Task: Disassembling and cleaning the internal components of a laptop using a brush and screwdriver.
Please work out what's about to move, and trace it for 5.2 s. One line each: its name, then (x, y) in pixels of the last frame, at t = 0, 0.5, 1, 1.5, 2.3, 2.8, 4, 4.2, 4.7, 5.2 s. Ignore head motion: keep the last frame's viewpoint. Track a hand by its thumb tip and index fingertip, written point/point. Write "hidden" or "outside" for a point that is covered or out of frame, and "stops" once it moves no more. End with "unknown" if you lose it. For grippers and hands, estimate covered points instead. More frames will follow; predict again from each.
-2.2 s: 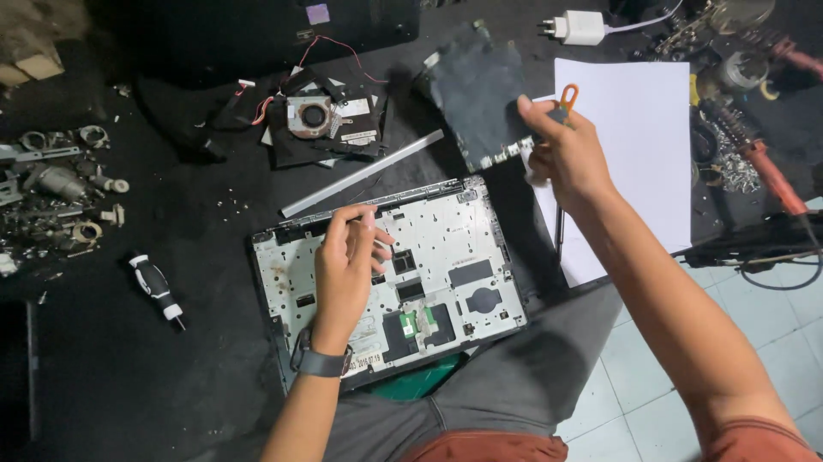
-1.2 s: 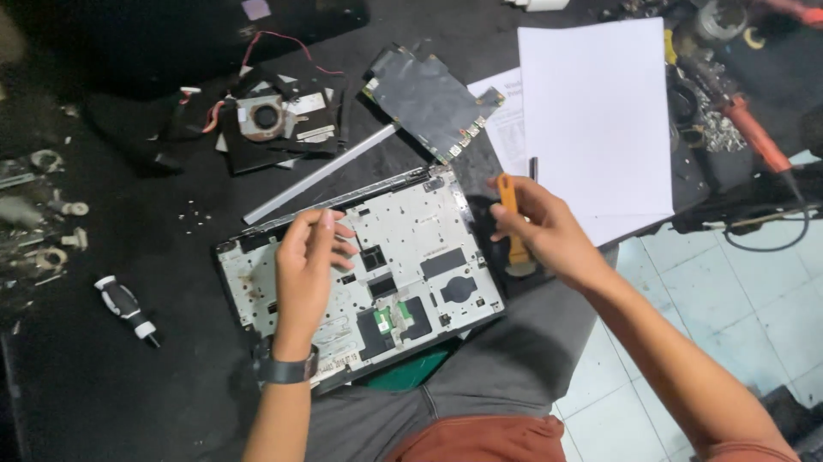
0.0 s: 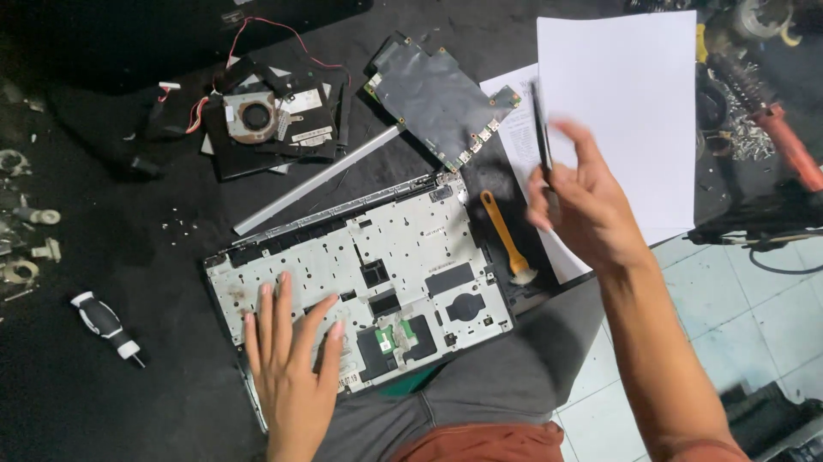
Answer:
slim black screwdriver: (544, 144) (512, 110) (484, 138) (482, 142) (474, 155) (482, 153) (488, 149) (484, 157) (487, 153) (505, 135)
left hand: (339, 328)/(335, 296) (324, 322)/(307, 285) (324, 322)/(307, 284) (323, 321)/(306, 284) (324, 320)/(307, 283) (324, 320)/(307, 283) (324, 320)/(307, 284) (325, 320)/(307, 284) (326, 322)/(309, 282) (407, 270)/(401, 242)
right hand: (547, 179)/(559, 123) (476, 140)/(571, 58) (453, 164)/(518, 106) (455, 164)/(511, 112) (458, 171)/(499, 134) (465, 165)/(512, 134) (477, 162)/(523, 127) (464, 165)/(516, 141) (467, 162)/(526, 124) (479, 153)/(542, 100)

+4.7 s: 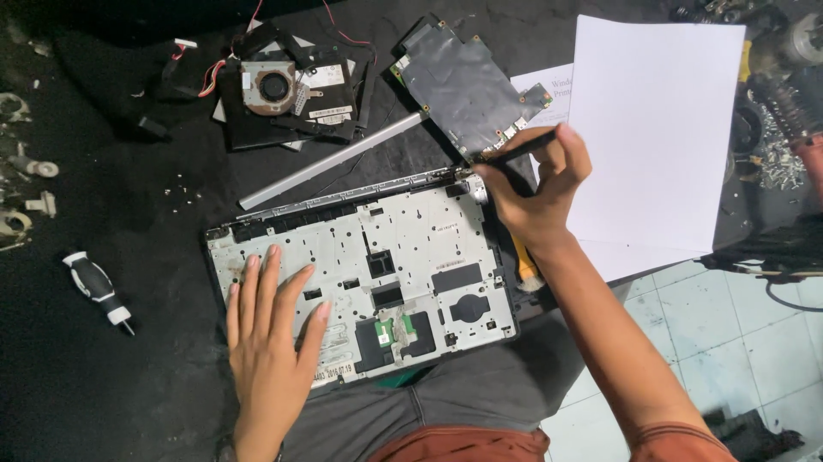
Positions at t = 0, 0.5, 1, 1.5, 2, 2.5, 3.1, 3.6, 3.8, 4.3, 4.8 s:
slim black screwdriver: (516, 151) (536, 134) (548, 134) (547, 128) (548, 124) (550, 125) (209, 192) (197, 192) (200, 189) (172, 228) (162, 228)
left hand: (326, 309)/(312, 266) (418, 266)/(415, 235) (489, 182)/(476, 177) (211, 215)/(213, 204) (133, 218)/(116, 183) (223, 264)/(231, 240) (335, 310)/(294, 254) (322, 305)/(305, 273) (307, 299)/(308, 280) (289, 300)/(296, 294) (279, 305)/(283, 297)
right hand: (491, 159)/(564, 125) (505, 150)/(582, 101) (516, 145)/(615, 97) (522, 128)/(606, 95) (526, 123)/(612, 90) (532, 125)/(611, 94) (216, 218)/(189, 140) (203, 211)/(180, 145) (208, 207)/(185, 144) (183, 246)/(139, 208) (172, 242)/(126, 196)

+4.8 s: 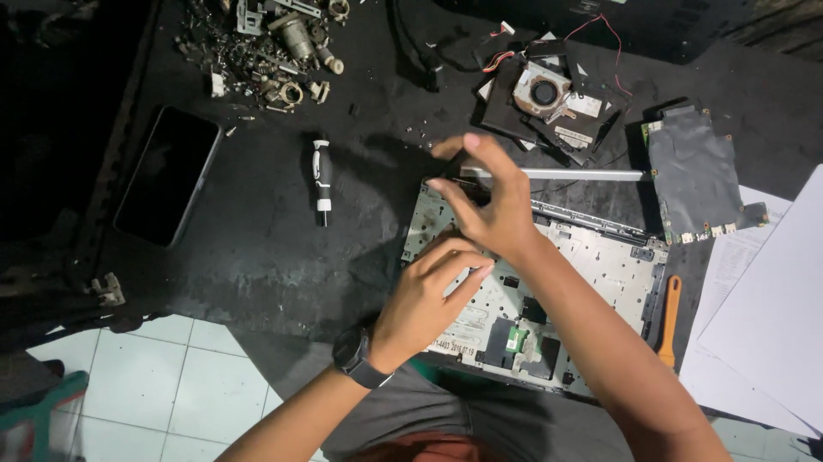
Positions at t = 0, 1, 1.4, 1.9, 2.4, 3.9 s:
left hand: (487, 270)/(492, 266) (483, 266)/(488, 262) (481, 265)/(486, 261) (471, 301)/(471, 251) (471, 296)/(466, 242) (471, 297)/(466, 244)
right hand: (435, 174)/(470, 126) (425, 179)/(443, 140) (432, 174)/(450, 131) (436, 171)/(473, 128) (432, 176)/(458, 138) (445, 166)/(479, 124)

